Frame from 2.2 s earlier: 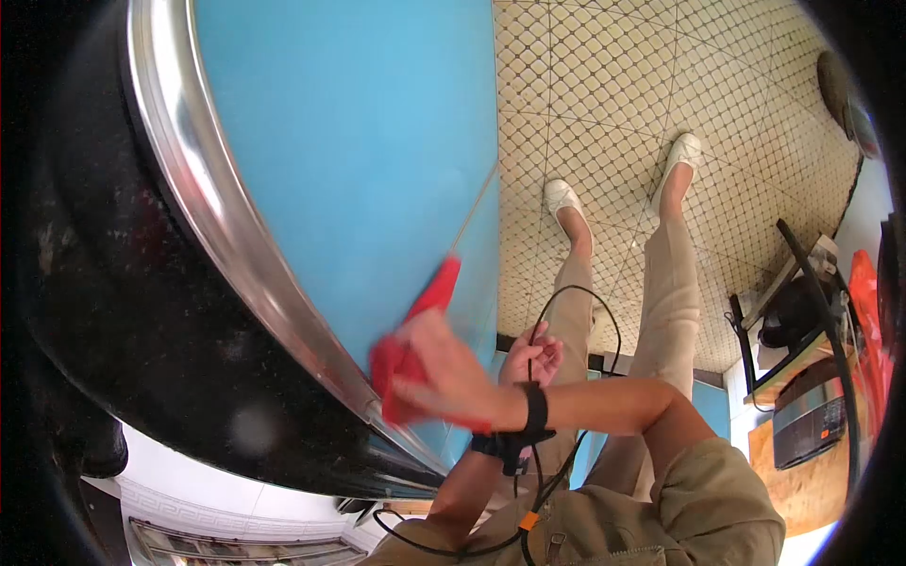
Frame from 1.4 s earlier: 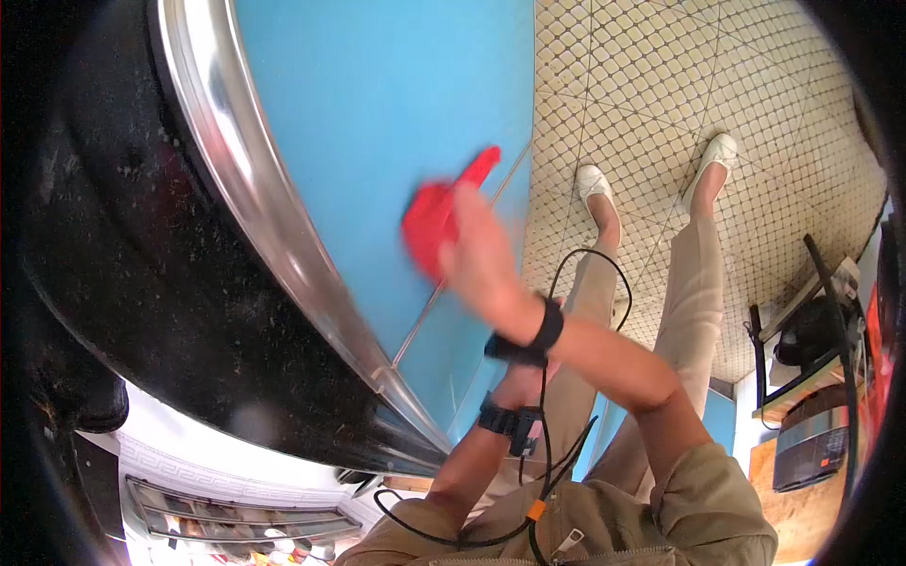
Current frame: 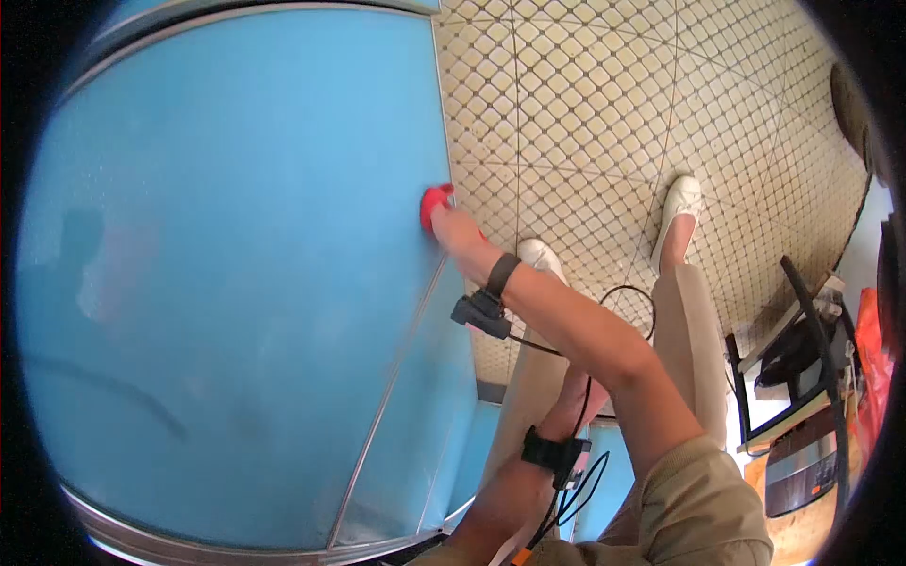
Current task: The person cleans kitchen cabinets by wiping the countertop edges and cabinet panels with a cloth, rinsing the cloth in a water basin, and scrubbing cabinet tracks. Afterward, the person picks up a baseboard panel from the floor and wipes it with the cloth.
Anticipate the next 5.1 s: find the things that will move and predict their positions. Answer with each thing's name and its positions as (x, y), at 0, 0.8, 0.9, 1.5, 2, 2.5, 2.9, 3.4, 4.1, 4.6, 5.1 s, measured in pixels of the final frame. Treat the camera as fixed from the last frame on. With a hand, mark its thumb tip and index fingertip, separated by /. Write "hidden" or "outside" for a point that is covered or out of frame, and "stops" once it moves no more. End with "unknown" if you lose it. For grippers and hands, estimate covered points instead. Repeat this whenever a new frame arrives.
red cloth: (433, 205) (450, 241) (445, 224) (358, 54) (355, 67) (431, 61) (447, 242) (438, 119) (441, 307) (429, 310) (358, 350)
left hand: (592, 336)/(616, 322) (594, 331)/(607, 324) (604, 324)/(610, 318) (602, 319)/(619, 312) (616, 326)/(635, 323) (611, 325)/(629, 319) (610, 358)/(625, 352) (616, 348)/(631, 341) (627, 419)/(632, 400) (625, 392)/(637, 377) (607, 416)/(619, 393)
right hand: (439, 195)/(436, 222) (453, 225)/(453, 233) (447, 214)/(446, 223) (362, 93)/(364, 45) (343, 111)/(353, 46) (424, 70)/(431, 69) (443, 244)/(449, 243) (432, 139)/(437, 129) (424, 339)/(429, 326) (420, 339)/(419, 325) (363, 371)/(358, 357)

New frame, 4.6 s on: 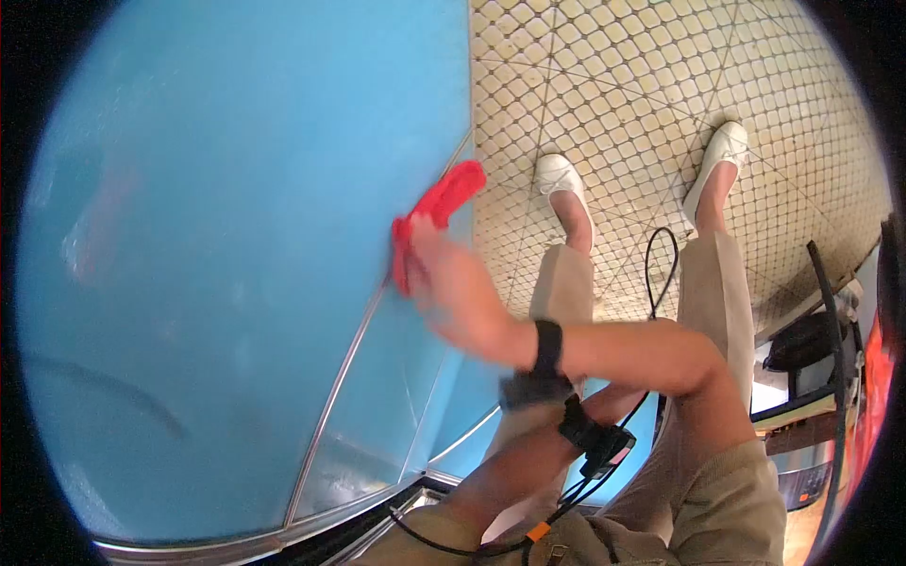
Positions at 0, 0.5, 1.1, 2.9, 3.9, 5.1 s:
red cloth: (430, 214) (314, 253) (401, 554) (400, 475) (395, 480) (453, 284)
left hand: (659, 348)/(671, 332) (639, 376)/(653, 349) (607, 478)/(600, 446) (393, 494)/(390, 495) (372, 491)/(396, 499) (440, 305)/(438, 299)
right hand: (414, 252)/(415, 233) (319, 289)/(315, 266) (395, 558)/(369, 528) outside outside outside

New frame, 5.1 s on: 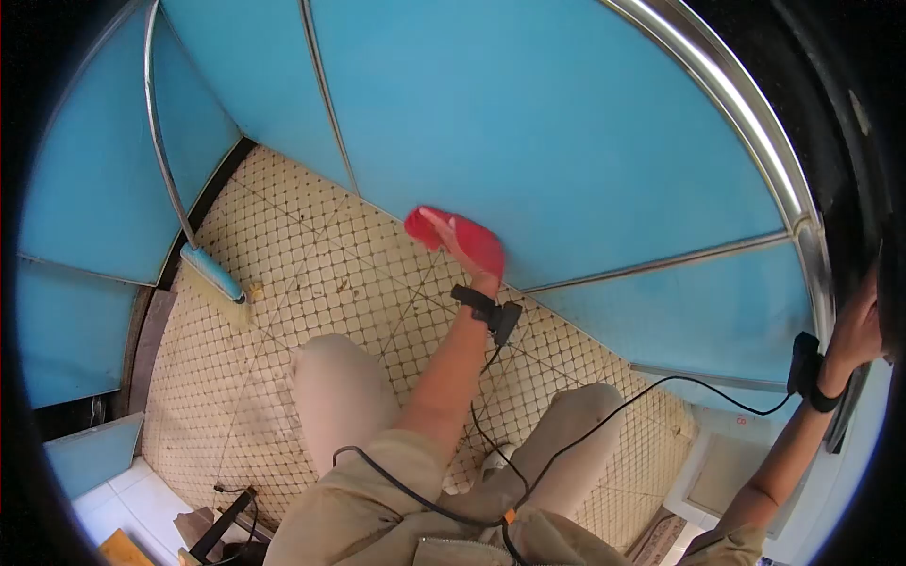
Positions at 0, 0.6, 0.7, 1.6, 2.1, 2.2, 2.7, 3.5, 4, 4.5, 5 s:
red cloth: (462, 239) (664, 166) (504, 172) (551, 310) (396, 167) (387, 141) (702, 248) (610, 73) (778, 237) (663, 66) (749, 147)
left hand: (451, 213)/(430, 197) (701, 203)/(696, 127) (477, 154)/(480, 142) (544, 285)/(549, 286) (387, 134)/(367, 129) (382, 92)/(343, 90) (731, 280)/(739, 257) (654, 55)/outside (771, 244)/(799, 239) (724, 58)/(716, 23) (738, 124)/(771, 110)

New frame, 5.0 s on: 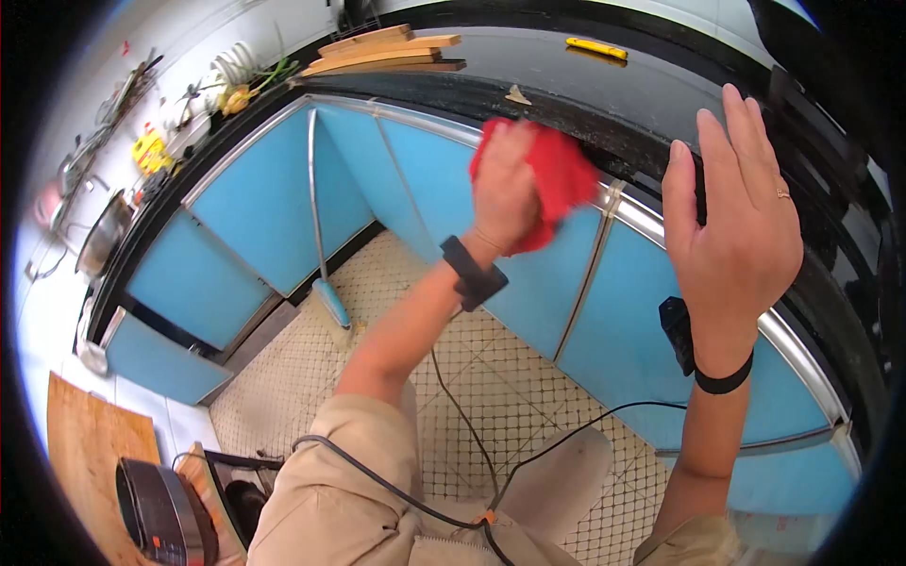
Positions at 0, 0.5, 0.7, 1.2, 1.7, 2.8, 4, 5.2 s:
red cloth: (542, 181) (420, 121) (381, 130) (339, 127) (369, 123) (361, 134) (381, 228) (355, 194)
left hand: (534, 172)/(538, 152) (419, 125)/(414, 105) (385, 130)/(373, 115) (350, 126)/(350, 123) (372, 124)/(370, 112) (363, 128)/(362, 125) (384, 215)/(388, 218) (360, 189)/(359, 183)
right hand: (699, 145)/(709, 115) (711, 146)/(709, 107) (723, 151)/(735, 119) (438, 81)/(450, 39) (442, 87)/(458, 44) (440, 87)/(463, 51) (459, 94)/(502, 55) (468, 91)/(522, 56)

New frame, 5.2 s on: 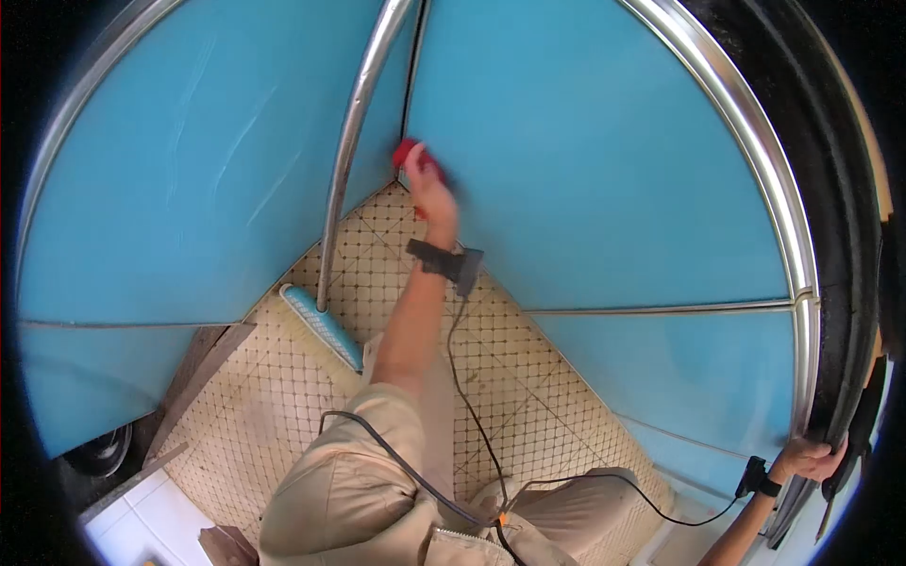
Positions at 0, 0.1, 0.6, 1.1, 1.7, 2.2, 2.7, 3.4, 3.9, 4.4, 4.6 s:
red cloth: (416, 164) (453, 120) (487, 196) (752, 234) (580, 290) (610, 313) (535, 317) (533, 319) (533, 316) (407, 181) (414, 188)
left hand: (433, 159)/(424, 139) (492, 135)/(486, 103) (524, 196)/(494, 177) (753, 305)/(750, 216) (602, 308)/(590, 273) (640, 329)/(640, 302) (546, 304)/(528, 292) (527, 308)/(536, 300) (532, 298)/(532, 295) (420, 178)/(413, 171) (426, 184)/(419, 180)
right hand: (830, 444)/(846, 429) (830, 443)/(846, 428) (831, 444)/(846, 429) (833, 445)/(849, 436) (830, 440)/(844, 433) (829, 454)/(846, 445) (835, 448)/(849, 441) (844, 440)/(839, 445) (842, 446)/(844, 447) (836, 451)/(836, 460) (833, 460)/(830, 469)

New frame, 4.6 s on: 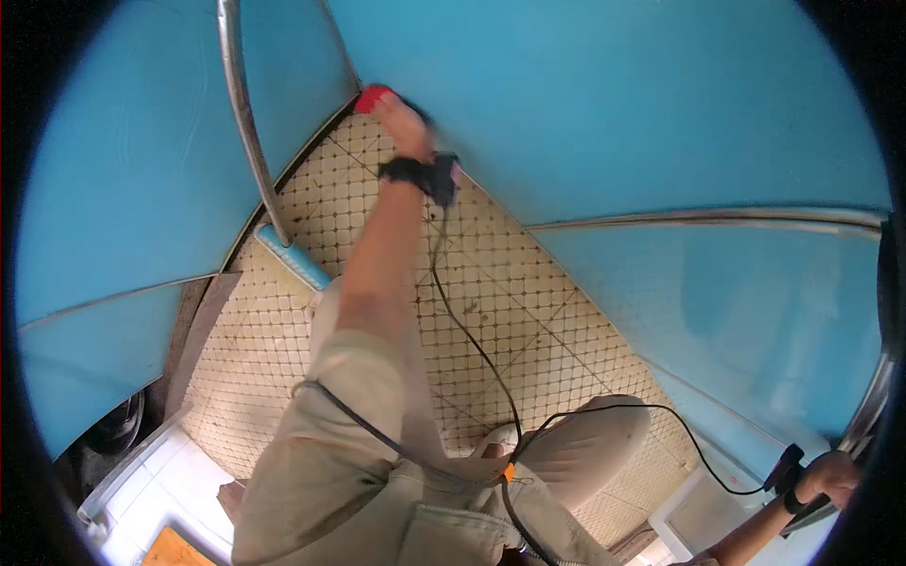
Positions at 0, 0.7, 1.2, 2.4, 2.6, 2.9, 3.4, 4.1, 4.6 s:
red cloth: (374, 98) (373, 91) (482, 73) hidden hidden hidden hidden hidden (616, 234)
left hand: (383, 90)/(382, 89) (397, 82)/(398, 72) (514, 95)/(464, 35) unknown

